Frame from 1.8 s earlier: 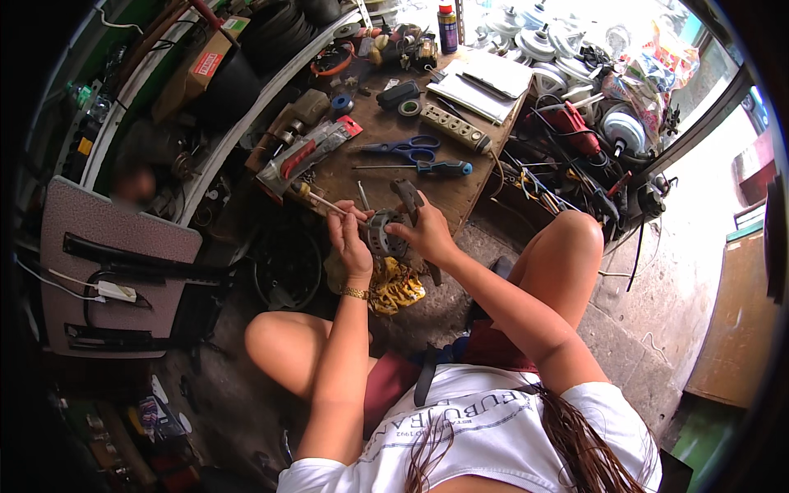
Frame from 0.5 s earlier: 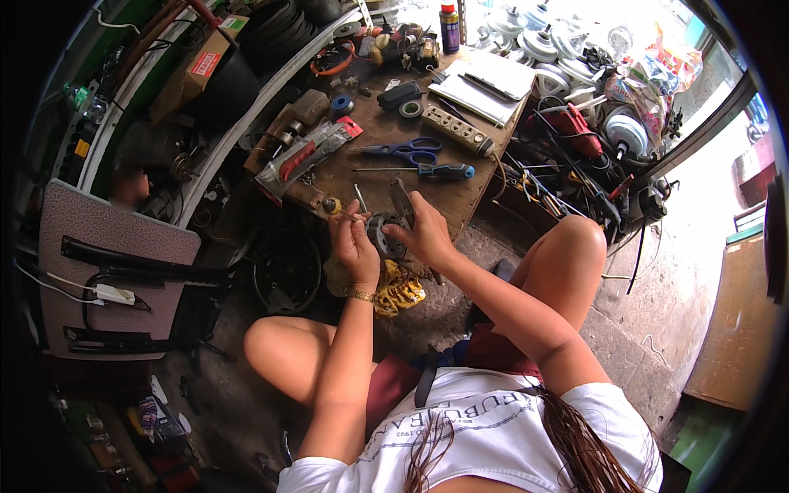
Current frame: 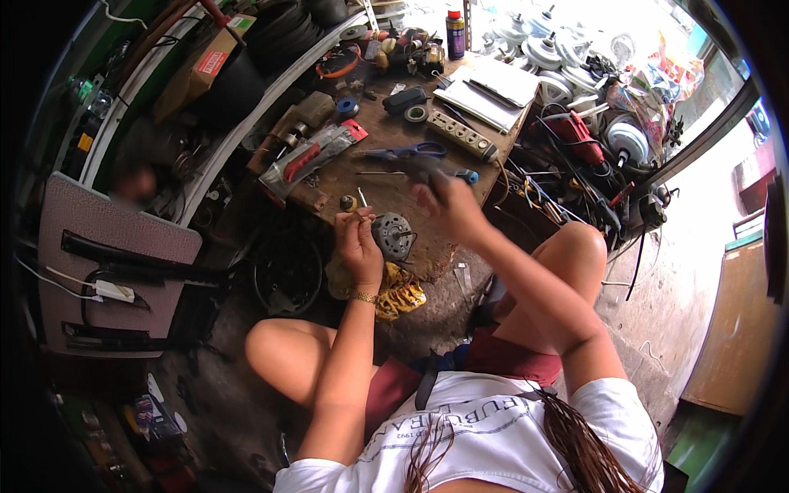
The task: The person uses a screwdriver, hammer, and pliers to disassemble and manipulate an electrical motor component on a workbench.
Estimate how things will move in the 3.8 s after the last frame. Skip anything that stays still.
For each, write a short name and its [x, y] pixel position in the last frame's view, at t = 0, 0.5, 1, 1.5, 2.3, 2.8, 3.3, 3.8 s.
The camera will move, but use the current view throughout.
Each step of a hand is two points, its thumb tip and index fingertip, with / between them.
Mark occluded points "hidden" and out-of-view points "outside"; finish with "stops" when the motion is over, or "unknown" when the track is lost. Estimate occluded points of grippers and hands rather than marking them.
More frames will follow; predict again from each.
small yellow-handled screwdriver: [354, 208] [350, 207] [348, 199] [326, 215] [342, 212] [354, 205] [322, 212] [334, 216]
claw hammer: [427, 179] [335, 153] [333, 133] [405, 161] [341, 143] [331, 160] [387, 124] [388, 146]
left hand: [364, 220]/[369, 210] [364, 218]/[368, 211] [361, 217]/[366, 212] [350, 221]/[349, 210] [357, 222]/[361, 215] [359, 218]/[363, 212] [346, 219]/[348, 208] [358, 223]/[360, 212]
right hand: [411, 192]/[421, 183] [351, 175]/[366, 155] [346, 142]/[364, 133] [398, 177]/[410, 172] [354, 171]/[371, 153] [340, 159]/[361, 143] [380, 145]/[399, 141] [385, 165]/[400, 159]

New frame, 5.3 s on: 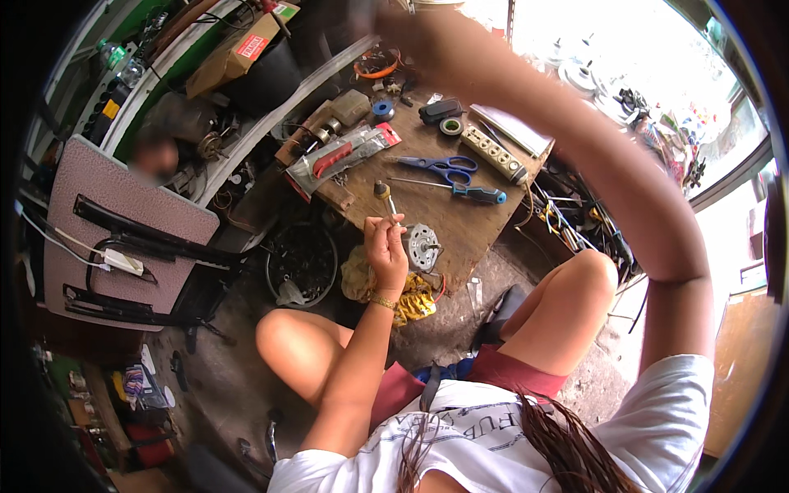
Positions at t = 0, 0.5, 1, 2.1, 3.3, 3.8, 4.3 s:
small yellow-handled screwdriver: [388, 202] [363, 212] [372, 212] [387, 203] [370, 166] [406, 175] hidden
claw hammer: [351, 18] [420, 100] [421, 128] [390, 147] [489, 213] stops
blue and black screwdriver: [459, 190] [459, 190] [459, 190] [459, 190] [459, 190] [485, 181] [510, 258]
left hand: [395, 224]/[399, 215] [389, 226]/[391, 215] [395, 226]/[398, 216] [400, 226]/[404, 217] [388, 191]/[395, 185] [436, 212]/[413, 189] [425, 257]/[422, 216]
right hand: [381, 106]/[405, 107] [421, 118]/[438, 113] [419, 145]/[432, 138] [393, 123]/[406, 111] [479, 219]/[475, 203] [480, 189]/[479, 178] [521, 278]/[518, 253]

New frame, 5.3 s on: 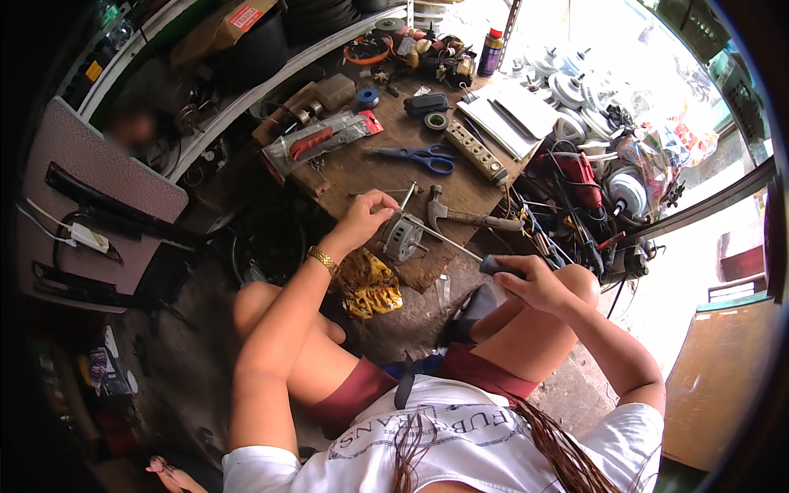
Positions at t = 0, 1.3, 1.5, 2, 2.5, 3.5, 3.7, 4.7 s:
blue and black screwdriver: [482, 261] [616, 259] [583, 249] [589, 246] stops
left hand: [394, 211]/[396, 211] [388, 224]/[389, 216] [388, 230]/[389, 216] [375, 239]/[375, 221] [368, 232]/[370, 217] [344, 259]/[348, 243] [347, 257]/[351, 241] [339, 259]/[342, 239]
right hand: [498, 274]/[489, 263] [617, 236]/[620, 229] [577, 257]/[583, 251] [517, 255]/[517, 254] [562, 250]/[561, 249] [550, 245]/[548, 244] [546, 245]/[552, 244] [567, 230]/[569, 231]

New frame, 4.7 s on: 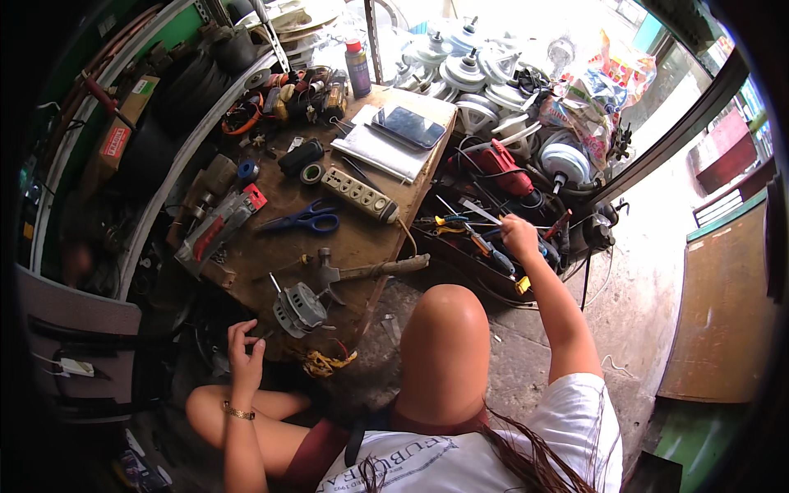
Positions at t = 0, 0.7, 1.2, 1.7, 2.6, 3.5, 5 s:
grey metal electric motor: [298, 309] [298, 309] [298, 309] [298, 309] [298, 309] [298, 309] [301, 329]
blue and black flat-blade screwdriver: [503, 224] [521, 214] [491, 158] [218, 249] [356, 220] [343, 225] [394, 303]
orange and blue pliers: [478, 244] [515, 241] [412, 211] [183, 287] [221, 276] [244, 252] [244, 283]
left hand: [262, 344]/[257, 325] [257, 346]/[254, 332] [286, 312]/[288, 287] [211, 288]/[209, 285] [223, 270]/[212, 243] [247, 239]/[238, 224] [254, 277]/[237, 238]
right hand: [504, 228]/[506, 229] [514, 222]/[515, 215] [462, 182]/[472, 188] [192, 252]/[195, 265] [344, 214]/[341, 197] [355, 244]/[353, 224] [421, 311]/[408, 292]

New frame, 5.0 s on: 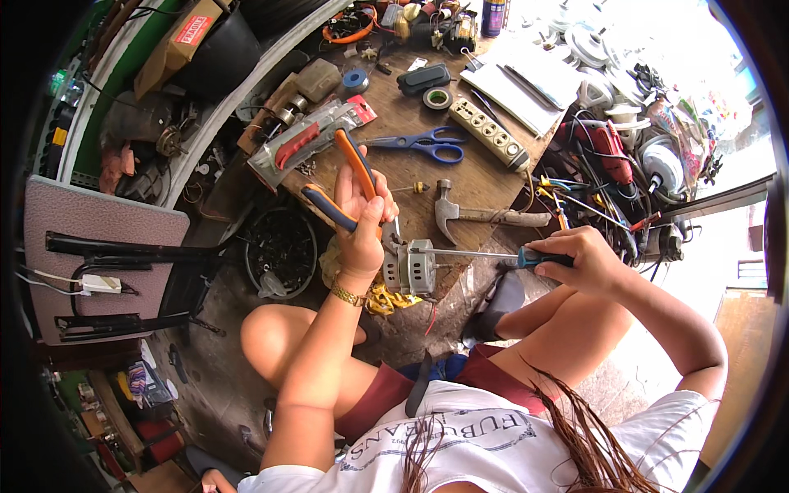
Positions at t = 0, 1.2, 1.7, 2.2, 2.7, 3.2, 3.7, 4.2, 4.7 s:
blue and black flat-blade screwdriver: [518, 256] [516, 242] [519, 231] [520, 240] [518, 264] [516, 247] [514, 238] [514, 253] [531, 229]
orange and blue pliers: [364, 201] [357, 203] [350, 211] [352, 203] [367, 188] [356, 197] [362, 190] [353, 203] [329, 197]
left hand: [381, 196]/[361, 146] [377, 199]/[354, 146] [367, 204]/[344, 155] [373, 199]/[338, 159] [396, 191]/[373, 154] [382, 190]/[368, 165] [387, 186]/[374, 159] [376, 199]/[363, 170] [353, 201]/[325, 162]
right hand: [544, 271]/[534, 248] [536, 255]/[523, 231] [550, 238]/[527, 218] [547, 250]/[527, 232] [544, 285]/[528, 258] [538, 248]/[518, 242] [538, 255]/[520, 226] [540, 263]/[520, 246] [545, 255]/[540, 233]

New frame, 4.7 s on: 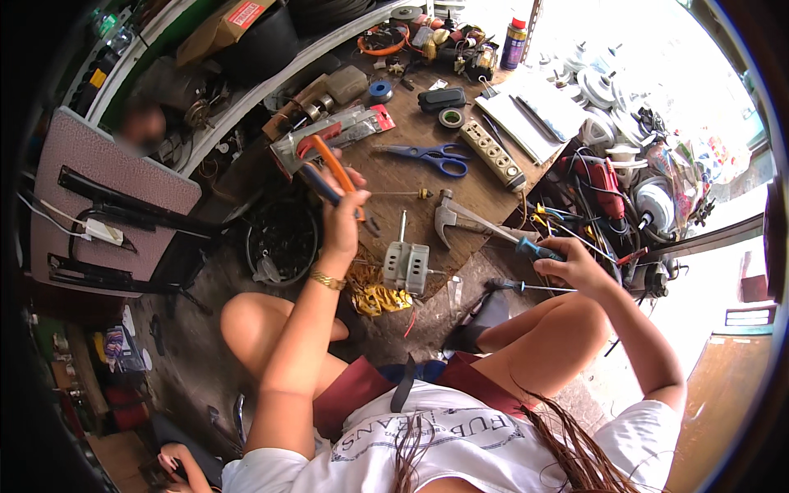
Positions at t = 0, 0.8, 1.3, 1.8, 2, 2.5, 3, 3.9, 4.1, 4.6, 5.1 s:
grey metal electric motor: [406, 266] [387, 237] [353, 208] [353, 207] [346, 206] [352, 204] [358, 210] stops
blue and black flat-blade screwdriver: [519, 243] [423, 217] [377, 178] [382, 173] [372, 174] [389, 176] [444, 148] [436, 149] [428, 153] [419, 115] [429, 138]
orange and blue pliers: [343, 187] [346, 224] [264, 207] [247, 119] [256, 105] [278, 138] [297, 162] [299, 161] [299, 162] [289, 174] [297, 170]
left hand: [363, 193]/[344, 156] [362, 234]/[354, 216] [281, 208]/[263, 182] [267, 129]/[251, 101] [281, 112]/[265, 90] [297, 144]/[281, 119] [312, 157]/[269, 135] [318, 160]/[271, 141] [320, 161]/[274, 143] [309, 164]/[292, 150] [299, 157]/[270, 132]
right hand: [529, 267]/[527, 248] [386, 247]/[406, 229] [359, 211]/[377, 189] [352, 208]/[379, 178] [350, 209]/[376, 181] [370, 203]/[384, 188] [440, 172]/[455, 165] [453, 162]/[453, 147] [452, 164]/[449, 144] [449, 73]/[457, 73] [463, 98]/[468, 99]

